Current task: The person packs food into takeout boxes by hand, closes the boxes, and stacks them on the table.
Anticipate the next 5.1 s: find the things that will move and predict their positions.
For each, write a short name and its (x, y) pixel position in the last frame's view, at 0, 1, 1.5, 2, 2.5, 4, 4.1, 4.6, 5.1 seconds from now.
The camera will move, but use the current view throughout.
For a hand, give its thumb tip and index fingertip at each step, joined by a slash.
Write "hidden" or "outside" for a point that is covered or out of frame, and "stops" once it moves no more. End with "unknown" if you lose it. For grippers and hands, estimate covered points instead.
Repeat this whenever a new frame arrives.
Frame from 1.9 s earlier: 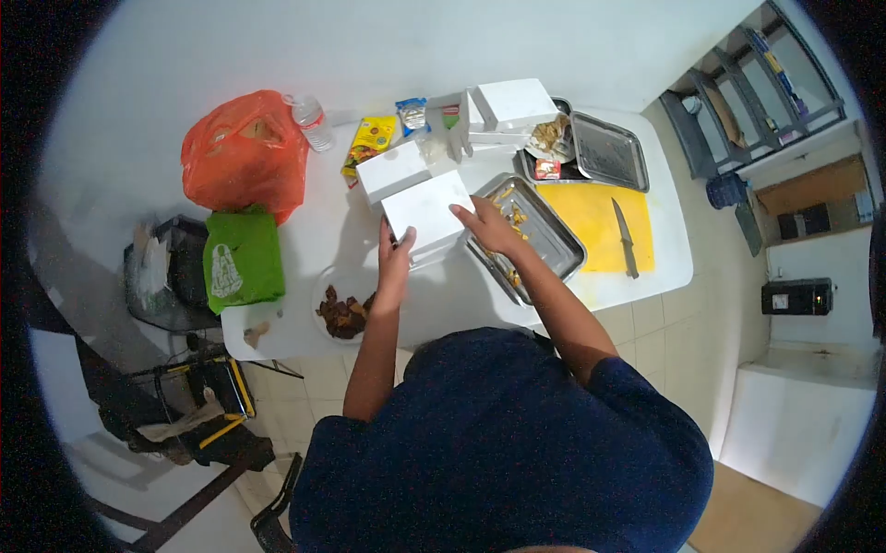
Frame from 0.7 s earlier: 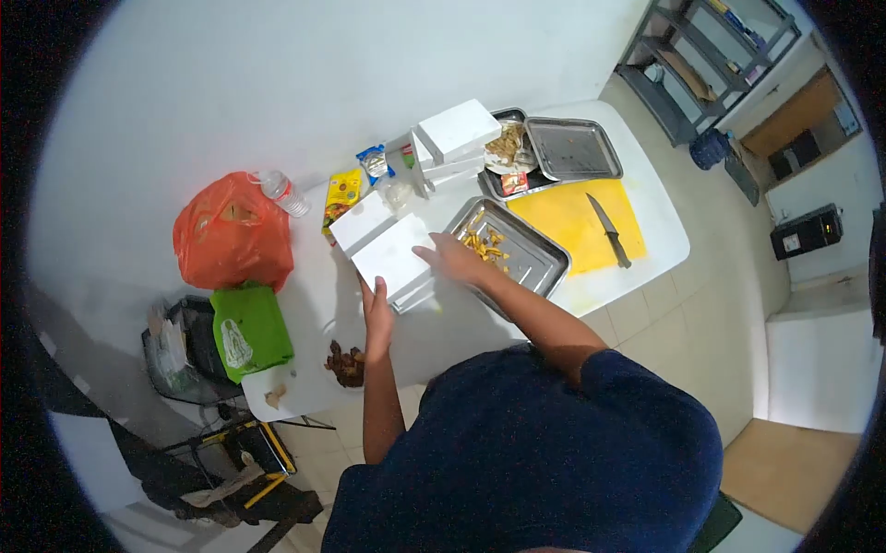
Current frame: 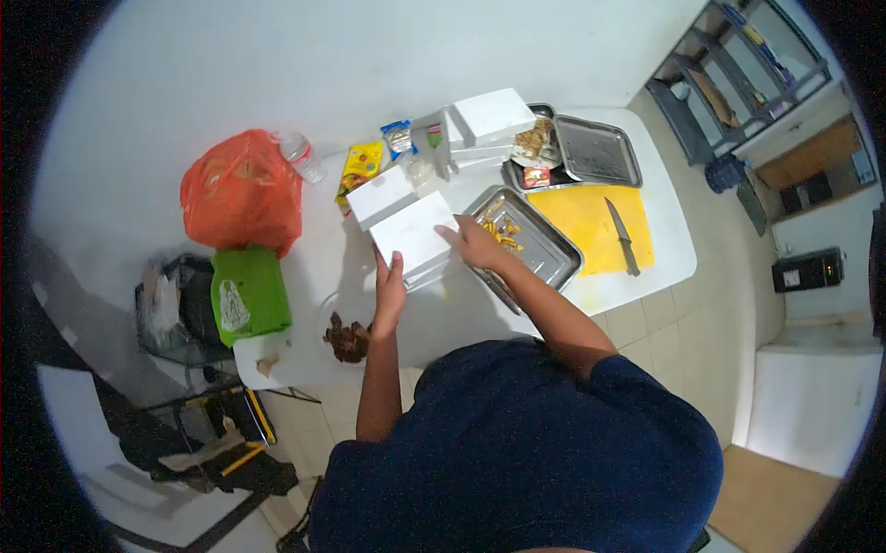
white takeout box: (415, 234) (413, 237) (414, 238) (411, 236) (412, 234) (495, 305) (506, 309) (509, 338) (517, 337)
left hand: (398, 253)/(385, 237) (396, 254)/(374, 240) (399, 258)/(374, 241) (397, 259)/(372, 244) (399, 256)/(390, 246) (469, 320)/(450, 297) (478, 319)/(462, 300) (478, 356)/(468, 340) (492, 354)/(468, 335)
right hand: (440, 230)/(450, 220) (444, 225)/(453, 228) (448, 226)/(454, 234) (453, 223)/(456, 233) (454, 226)/(456, 236) (534, 320)/(533, 269) (546, 328)/(542, 275) (541, 348)/(536, 297) (549, 333)/(539, 294)

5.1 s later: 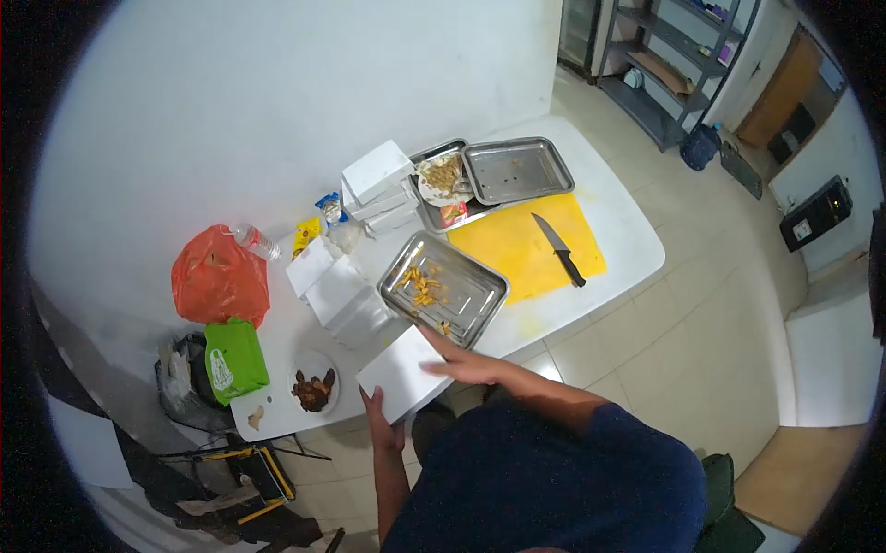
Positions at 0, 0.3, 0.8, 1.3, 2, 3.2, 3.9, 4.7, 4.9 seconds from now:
white takeout box: (404, 373) (404, 382) (418, 371) (418, 373) (420, 363) (394, 381) (406, 371) (396, 366) (390, 363)
white takeout box: hidden hidden hidden hidden (449, 346) (417, 398) (426, 391) (424, 389) hidden
left hand: (377, 390)/(367, 375) (376, 400)/(367, 385) (389, 387)/(389, 375) (396, 388)/(397, 381) (400, 381)/(400, 375) (377, 399)/(375, 392) (389, 390)/(390, 381) (376, 379)/(375, 372) (371, 382)/(369, 367)
right hand: (425, 366)/(427, 329) (420, 358)/(422, 332) (432, 352)/(432, 325) (436, 361)/(432, 348) (436, 351)/(445, 336) (413, 364)/(427, 352) (431, 369)/(433, 348) (415, 357)/(415, 339) (411, 352)/(413, 334)

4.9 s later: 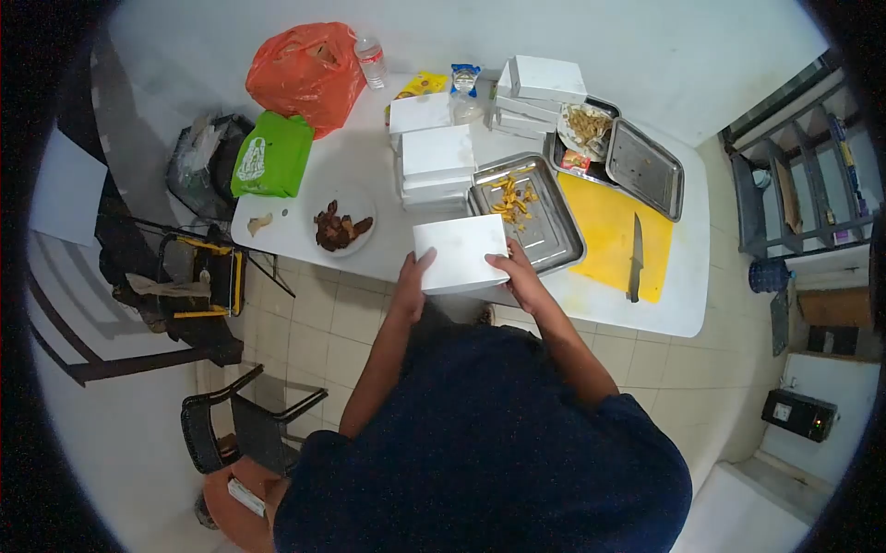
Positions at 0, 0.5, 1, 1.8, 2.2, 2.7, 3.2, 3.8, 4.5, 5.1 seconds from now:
white takeout box: (461, 253) (430, 235) (337, 196) (332, 157) (346, 156) (350, 135) (341, 174) (391, 237) (414, 257) (435, 248)
white takeout box: hidden hidden hidden hidden (359, 189) (362, 165) (362, 146) stops
left hand: (434, 260)/(434, 243) (401, 230)/(388, 208) (312, 200)/(311, 177) (314, 163)/(318, 145) (324, 156)/(328, 148) (330, 137)/(336, 133) (328, 173)/(323, 162) (374, 260)/(387, 207) (393, 283)/(414, 234) (428, 276)/(434, 227)
right hand: (492, 256)/(495, 240) (457, 234)/(462, 224) (348, 196)/(375, 183) (338, 161)/(364, 147) (359, 157)/(371, 160) (360, 131)/(372, 134) (357, 171)/(373, 178) (412, 245)/(421, 246) (433, 270)/(437, 268) (449, 265)/(442, 272)

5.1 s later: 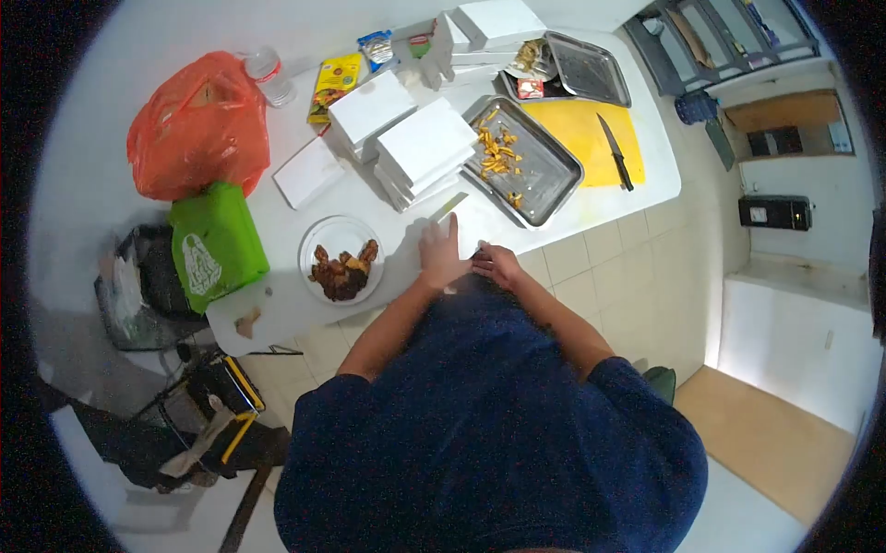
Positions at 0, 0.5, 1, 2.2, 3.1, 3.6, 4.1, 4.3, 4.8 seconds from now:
white takeout box: (461, 234) (448, 233) (446, 235) (432, 241) (455, 229) (438, 225) stops
left hand: (472, 264)/(452, 216) (459, 269)/(442, 221) (466, 262)/(434, 227) (386, 237)/(383, 235) (370, 294)/(370, 293) (405, 288)/(393, 270) (406, 297)/(395, 276) stops
right hand: (482, 242)/(476, 251) (472, 234)/(463, 240) (479, 223)/(466, 240) (484, 254)/(482, 262) (487, 234)/(484, 227) (447, 264)/(455, 258) (380, 256)/(374, 253) (378, 247)/(374, 245) (375, 245)/(376, 241)

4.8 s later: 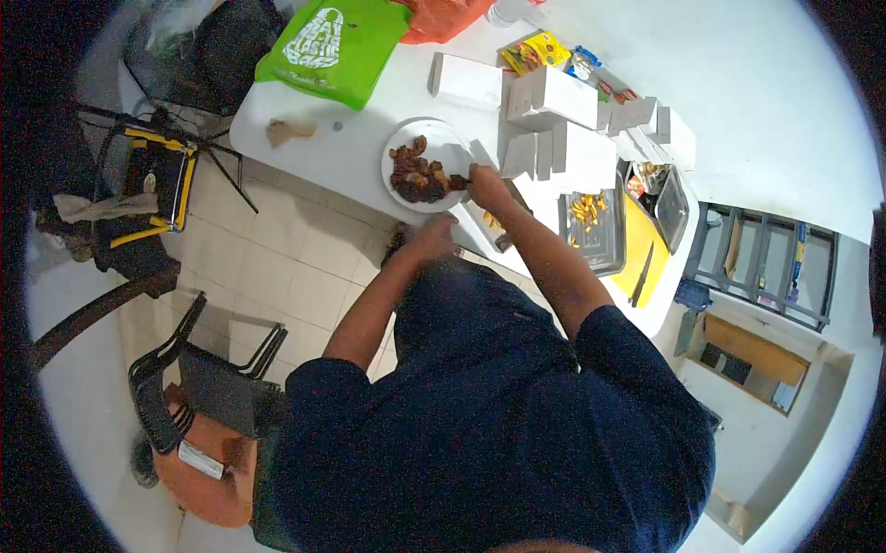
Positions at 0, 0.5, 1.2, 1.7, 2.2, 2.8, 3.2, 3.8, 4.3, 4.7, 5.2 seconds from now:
white takeout box: (501, 217) (501, 217) (497, 213) (497, 219) (495, 236) (496, 227) (504, 235) stops
fried chicken drumstick: (458, 182) (493, 207) (508, 226) (508, 226) hidden hidden hidden hidden hidden hidden hidden
left hand: (449, 238)/(454, 221) (447, 237)/(457, 224) (506, 192)/(520, 174) (507, 200)/(523, 189) (487, 245)/(505, 215) (505, 245)/(501, 228) (513, 259)/(506, 237) (518, 254)/(505, 243) (517, 253)/(504, 244) (509, 252)/(496, 244) (520, 250)/(508, 246)
right hand: (471, 183)/(474, 180) (501, 217)/(507, 216) (529, 252)/(540, 251) (547, 249)/(560, 235) (522, 272)/(541, 252) (544, 266)/(554, 254) (554, 273)/(564, 263) (555, 269)/(563, 257) (550, 268)/(551, 279) (552, 270)/(551, 275) (568, 267)/(564, 274)

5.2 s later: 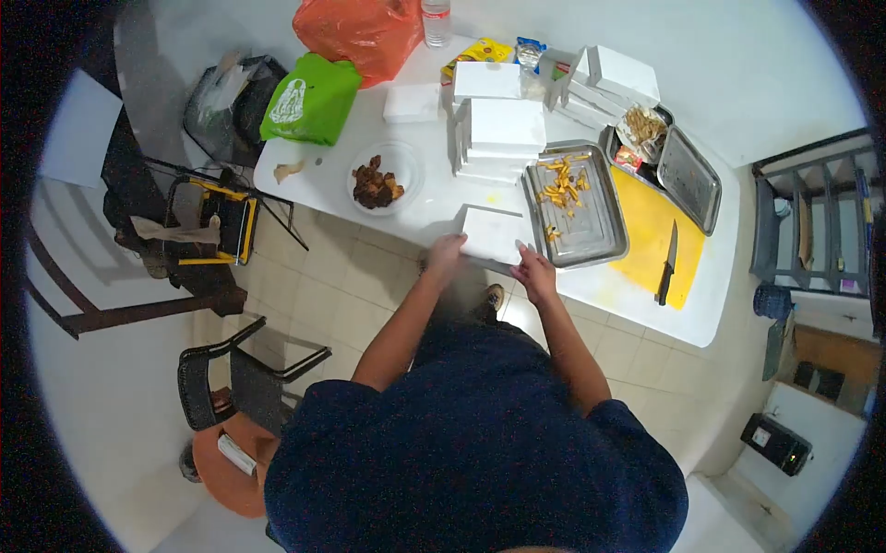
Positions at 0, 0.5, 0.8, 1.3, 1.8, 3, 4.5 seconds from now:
white takeout box: (491, 235) (493, 238) (492, 238) (491, 238) (492, 238) (438, 220) (418, 140)
left hand: (465, 236)/(462, 237) (467, 237)/(461, 235) (470, 241)/(460, 233) (468, 245)/(461, 238) (467, 251)/(454, 242) (415, 239)/(405, 220) (399, 115)/(409, 76)
right hand: (523, 248)/(524, 258) (523, 251)/(522, 258) (520, 254)/(520, 264) (516, 254)/(522, 268) (514, 262)/(523, 264) (461, 238)/(473, 232) (432, 154)/(437, 154)

